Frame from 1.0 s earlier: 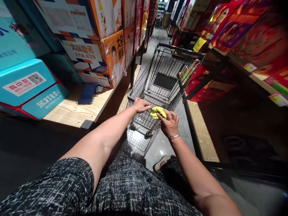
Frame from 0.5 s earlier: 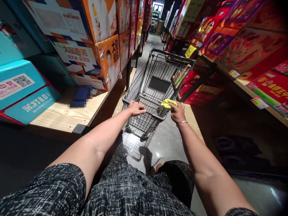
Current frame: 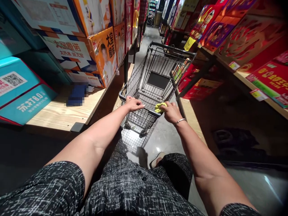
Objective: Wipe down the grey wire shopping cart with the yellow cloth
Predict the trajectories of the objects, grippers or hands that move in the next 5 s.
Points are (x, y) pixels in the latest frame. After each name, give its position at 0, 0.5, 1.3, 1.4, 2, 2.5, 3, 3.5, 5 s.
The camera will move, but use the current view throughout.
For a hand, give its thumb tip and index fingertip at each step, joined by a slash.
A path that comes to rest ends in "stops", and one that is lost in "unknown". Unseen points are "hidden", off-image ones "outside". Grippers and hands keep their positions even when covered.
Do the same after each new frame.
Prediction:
grey wire shopping cart: (154, 88) (154, 87) (155, 87) (154, 88) (153, 87) (152, 86) (160, 89) (171, 91) (173, 95)
yellow cloth: (160, 107) (160, 114) (166, 113) (170, 108) (157, 106) (167, 94) (168, 98) (147, 105) (146, 120)
left hand: (145, 106)/(140, 108) (150, 111)/(152, 114) (153, 112)/(149, 115) (152, 112)/(148, 115) (151, 113)/(148, 115) (152, 112)/(147, 115) (148, 108)/(141, 110) (141, 102)/(140, 108) (139, 105)/(133, 106)
right hand: (165, 110)/(159, 108) (159, 119)/(157, 115) (164, 117)/(164, 113) (164, 113)/(166, 109) (163, 110)/(157, 105) (166, 98)/(165, 98) (171, 101)/(167, 99) (150, 112)/(145, 106) (149, 123)/(146, 123)

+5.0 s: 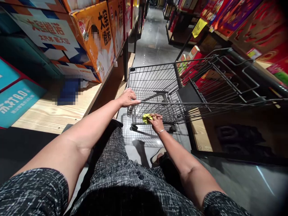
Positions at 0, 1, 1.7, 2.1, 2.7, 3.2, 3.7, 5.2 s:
grey wire shopping cart: (180, 91) (180, 92) (176, 92) (173, 94) (182, 93) (178, 93) (175, 93) (172, 95)
yellow cloth: (148, 118) (151, 117) (137, 98) (189, 100) (156, 117) (170, 114) (151, 124) (215, 106)
left hand: (140, 103)/(133, 104) (138, 103)/(135, 102) (131, 104)/(134, 101) (133, 103)/(134, 98) (151, 109)/(154, 102) (145, 104)/(147, 101) (143, 102)/(144, 100) (153, 106)/(154, 100)
right hand: (151, 121)/(148, 121) (155, 122)/(150, 120) (144, 105)/(139, 99) (192, 110)/(187, 101) (158, 124)/(154, 120) (171, 117)/(168, 114) (154, 126)/(151, 124) (215, 116)/(214, 107)

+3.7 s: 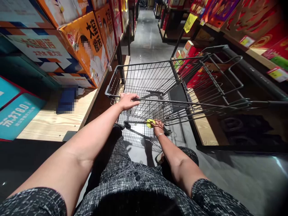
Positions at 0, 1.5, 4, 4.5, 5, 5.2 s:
yellow cloth: (151, 123) (209, 99) (230, 105) (180, 103) (283, 106) (211, 101)
left hand: (139, 102)/(139, 101) (148, 105)/(149, 100) (147, 98)/(149, 95) (169, 106)/(173, 98) stops
right hand: (154, 125)/(150, 124) (210, 108)/(208, 100) (226, 108)/(232, 102) (180, 111)/(175, 107) (264, 112)/(260, 106) (207, 111)/(202, 106)

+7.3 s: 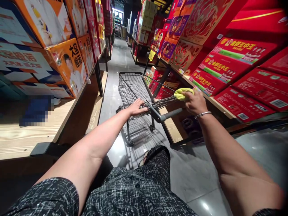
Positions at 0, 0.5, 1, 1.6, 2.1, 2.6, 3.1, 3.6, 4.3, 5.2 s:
grey wire shopping cart: (144, 101) (142, 99) (142, 99) (141, 101) (141, 100) (142, 103) (143, 107) (143, 106) (141, 107) (134, 102)
yellow cloth: (183, 94) (151, 99) (184, 94) (168, 102) (134, 106) (185, 107) (149, 112) (137, 119) (190, 114) (147, 113)
left hand: (147, 109)/(144, 107) (143, 107)/(142, 103) (136, 107)/(136, 105) (132, 106)/(133, 105) (129, 107)/(131, 101) (123, 106)/(125, 104) (116, 98)/(130, 98) (117, 109)/(112, 113) (133, 117)/(132, 108) (142, 116)/(138, 116)
right hand: (186, 101)/(181, 93) (156, 98)/(150, 99) (179, 89)/(182, 95) (168, 103)/(174, 97) (138, 110)/(128, 100) (189, 118)/(182, 110) (146, 125)/(142, 115) (138, 128)/(134, 127) (192, 120)/(186, 115) (148, 126)/(141, 116)

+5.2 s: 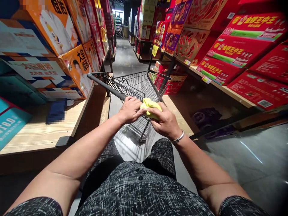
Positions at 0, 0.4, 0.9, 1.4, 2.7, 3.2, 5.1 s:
grey wire shopping cart: (137, 96) (135, 95) (135, 96) (134, 100) (144, 100) (146, 100) (143, 101)
yellow cloth: (151, 106) (151, 97) (145, 100) (155, 99) (157, 103) (151, 106) hidden
left hand: (146, 109)/(142, 110) (141, 111)/(137, 109) (127, 113)/(124, 111) (107, 112)/(111, 109) (120, 87)/(109, 77) (119, 86)/(111, 73) (113, 82)/(109, 70)
right hand: (153, 118)/(145, 110) (153, 104)/(149, 99) (146, 109)/(142, 103) (156, 106)/(153, 101) (156, 109)/(155, 106) (153, 108)/(149, 106) unknown

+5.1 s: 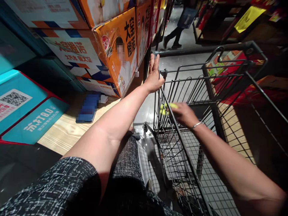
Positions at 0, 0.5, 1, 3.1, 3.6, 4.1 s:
grey wire shopping cart: (207, 126) (207, 128) (208, 129) (204, 124) (206, 132) (207, 136)
yellow cloth: hidden (176, 119) hidden hidden (205, 128) (254, 87)
left hand: (161, 79)/(161, 56) (163, 75)/(157, 50) (160, 75)/(152, 53) (162, 76)/(153, 55) (167, 77)/(160, 56) (186, 99)/(179, 71)

